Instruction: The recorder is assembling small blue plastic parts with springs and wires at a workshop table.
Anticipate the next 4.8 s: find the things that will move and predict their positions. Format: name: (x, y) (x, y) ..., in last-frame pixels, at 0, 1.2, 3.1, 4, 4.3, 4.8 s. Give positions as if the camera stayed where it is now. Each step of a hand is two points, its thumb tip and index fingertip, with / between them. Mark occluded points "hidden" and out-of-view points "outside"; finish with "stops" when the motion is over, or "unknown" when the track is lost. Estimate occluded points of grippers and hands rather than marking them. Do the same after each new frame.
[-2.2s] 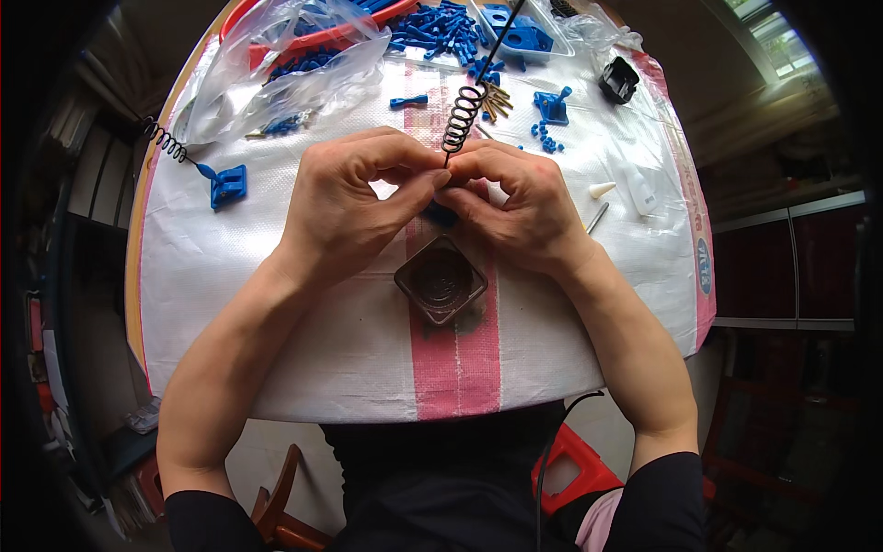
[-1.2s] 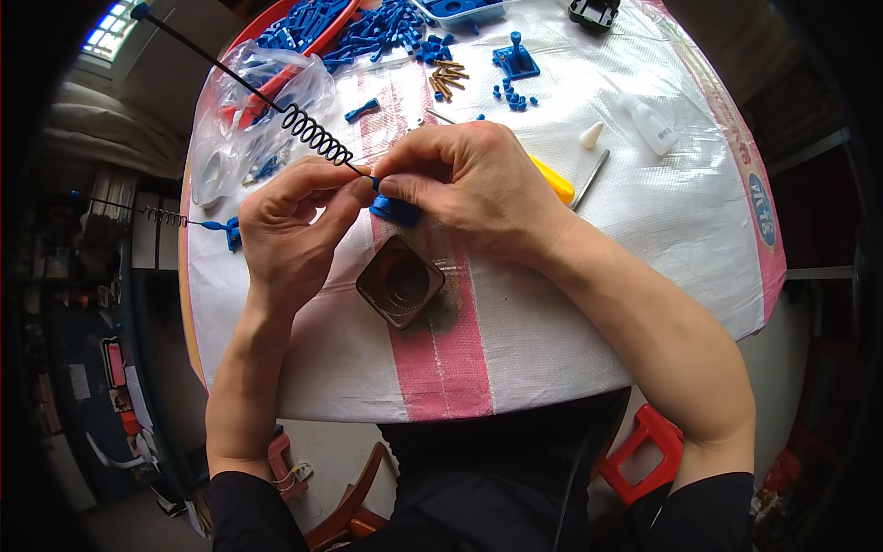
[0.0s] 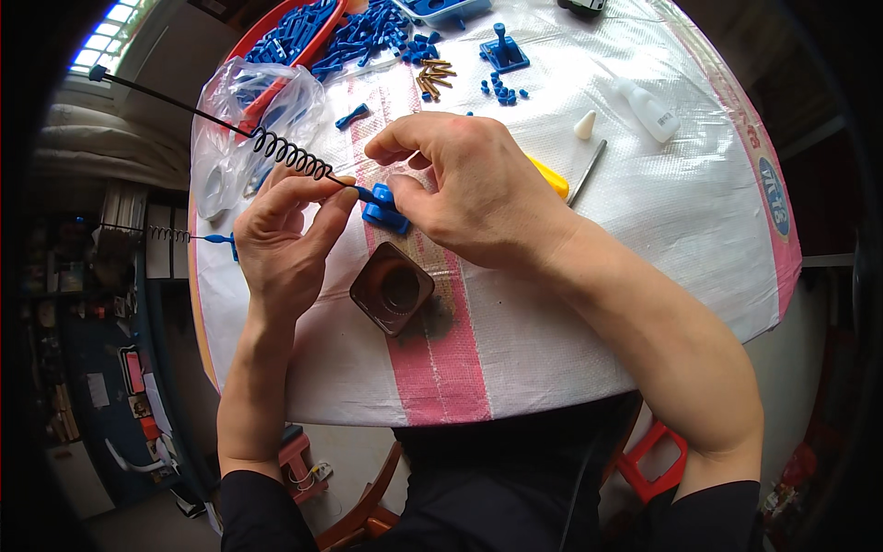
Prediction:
black coiled antenna with blue base: (291, 155) (366, 138) (380, 116) (387, 117) (372, 126) (354, 138)
left hand: (351, 199)/(346, 185) (374, 194)/(373, 184) (383, 182)/(380, 185) (389, 186)/(382, 187) (382, 193)/(374, 188) (373, 195)/(372, 185)
right hand: (391, 172)/(383, 151) (367, 182)/(354, 153) (364, 174)/(348, 153) (368, 174)/(353, 154) (358, 183)/(343, 158) (349, 194)/(337, 159)

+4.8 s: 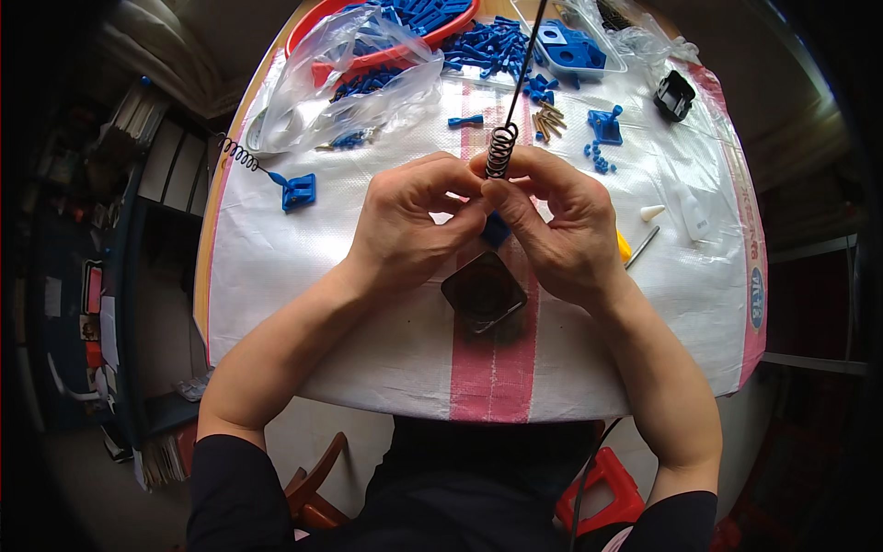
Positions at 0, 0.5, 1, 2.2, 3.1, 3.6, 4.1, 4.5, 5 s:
black coiled antenna with blue base: (501, 150) (456, 150) (402, 155) (390, 164) (405, 179) (406, 181) (408, 179) (416, 173) (462, 161)
left hand: (493, 205)/(493, 196) (473, 205)/(475, 197) (447, 205)/(455, 194) (439, 208)/(457, 195) (447, 217)/(458, 198) (444, 214)/(461, 197) (426, 214)/(454, 170) (434, 220)/(470, 178) (435, 207)/(467, 159)
right hand: (483, 197)/(479, 161) (551, 152)/(551, 113) (542, 176)/(536, 142) (516, 207)/(512, 184) (489, 221)/(492, 203) (486, 223)/(489, 204) (489, 222)/(493, 208) (491, 224)/(495, 199) (532, 215)/(519, 182)

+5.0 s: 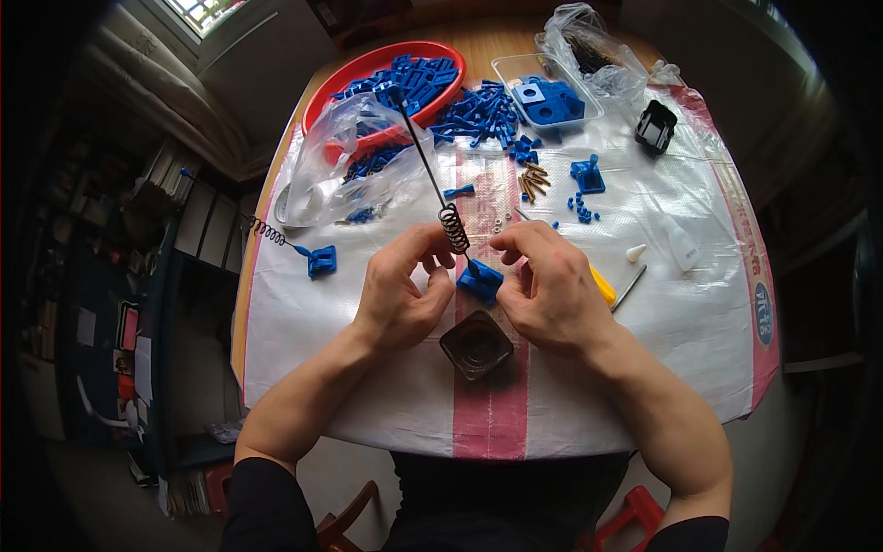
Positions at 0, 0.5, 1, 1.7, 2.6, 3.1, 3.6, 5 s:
black coiled antenna with blue base: (454, 229) (474, 215) (488, 210) (526, 182) (547, 145) (561, 145) (564, 145) (584, 155)
left hand: (435, 272)/(458, 227) (465, 292)/(484, 233) (482, 294)/(500, 240) (501, 270)/(492, 239) (506, 277)/(497, 242) (501, 289)/(508, 244) (505, 288)/(505, 239) (497, 281)/(502, 234)
right hand: (517, 272)/(503, 243) (542, 237)/(534, 208) (541, 228)/(536, 206) (505, 263)/(502, 238) (511, 248)/(508, 237) (522, 245)/(514, 235) (520, 246)/(514, 234) (526, 241)/(516, 222)

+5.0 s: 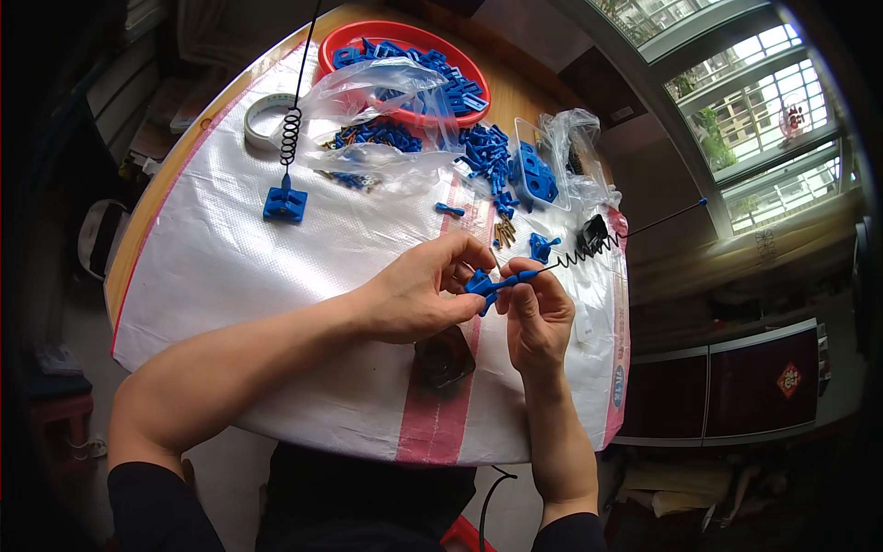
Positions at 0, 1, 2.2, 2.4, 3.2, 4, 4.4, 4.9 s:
black coiled antenna with blue base: (590, 250) (567, 264) (528, 280) (526, 273) (521, 274) (519, 276) (523, 273) (527, 281)
left hand: (477, 306)/(492, 269) (467, 305)/(487, 282) (468, 302)/(476, 289) (468, 304)/(478, 290) (467, 306)/(471, 289) (469, 305)/(472, 292) (465, 307)/(470, 287) (467, 311)/(469, 294)
right hand: (519, 285)/(508, 266) (512, 295)/(517, 272) (496, 295)/(500, 284) (495, 294)/(499, 282) (494, 293)/(502, 276) (492, 295)/(501, 278) (493, 294)/(505, 275) (493, 298)/(511, 280)

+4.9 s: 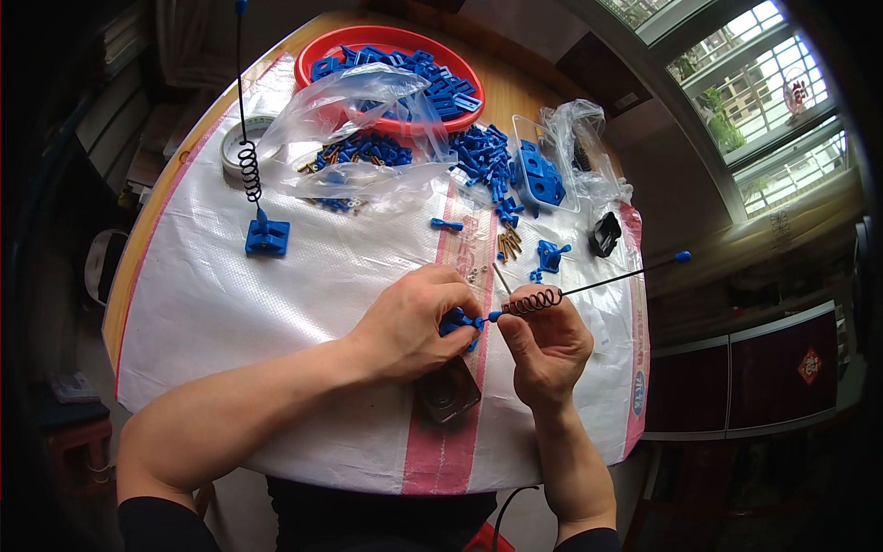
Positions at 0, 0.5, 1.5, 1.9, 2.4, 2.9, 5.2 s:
black coiled antenna with blue base: (534, 301) (536, 304) (544, 307) (551, 306) (556, 307) (555, 306) (473, 254)
left hand: (471, 335)/(472, 317) (473, 336)/(473, 322) (480, 337)/(476, 321) (481, 335)/(476, 318) (482, 334)/(478, 321) (482, 334)/(476, 321) (450, 325)/(454, 316)
right hand: (497, 322)/(516, 302) (499, 323)/(516, 305) (490, 329)/(497, 307) (488, 331)/(491, 310) (494, 332)/(498, 314) (493, 332)/(496, 314) (464, 341)/(473, 277)

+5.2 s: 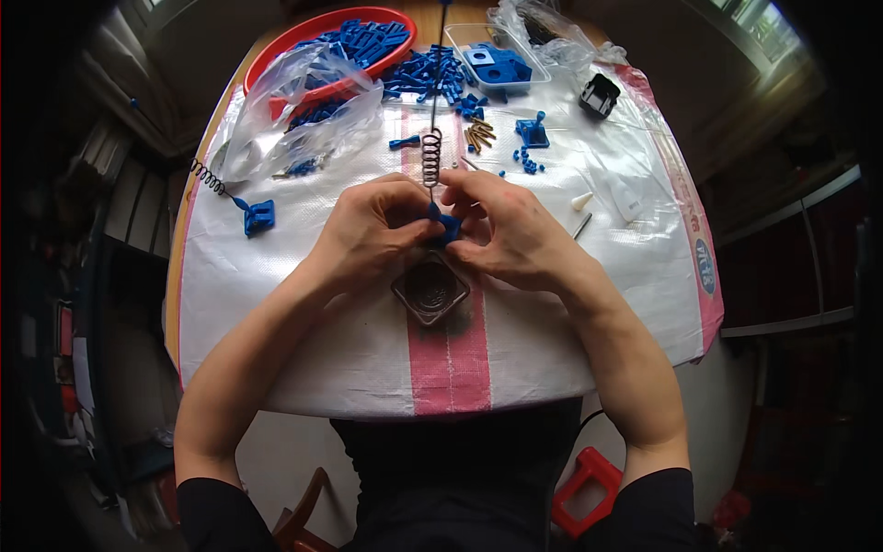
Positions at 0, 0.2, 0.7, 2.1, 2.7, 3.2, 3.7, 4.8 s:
black coiled antenna with blue base: (432, 157) (411, 147) (407, 140) (439, 142) (470, 121) (496, 117) (484, 124) (518, 132)
left hand: (437, 233)/(439, 223) (419, 225)/(421, 218) (420, 213)/(422, 207) (424, 208)/(447, 165) (436, 201)/(442, 181) (435, 209)/(442, 171) (454, 219)/(464, 173) (461, 217)/(472, 151)
right hand: (454, 244)/(444, 179) (449, 233)/(438, 166) (451, 226)/(441, 162) (464, 230)/(449, 163) (470, 217)/(461, 164) (475, 218)/(466, 164) (505, 204)/(502, 150) (496, 226)/(495, 200)

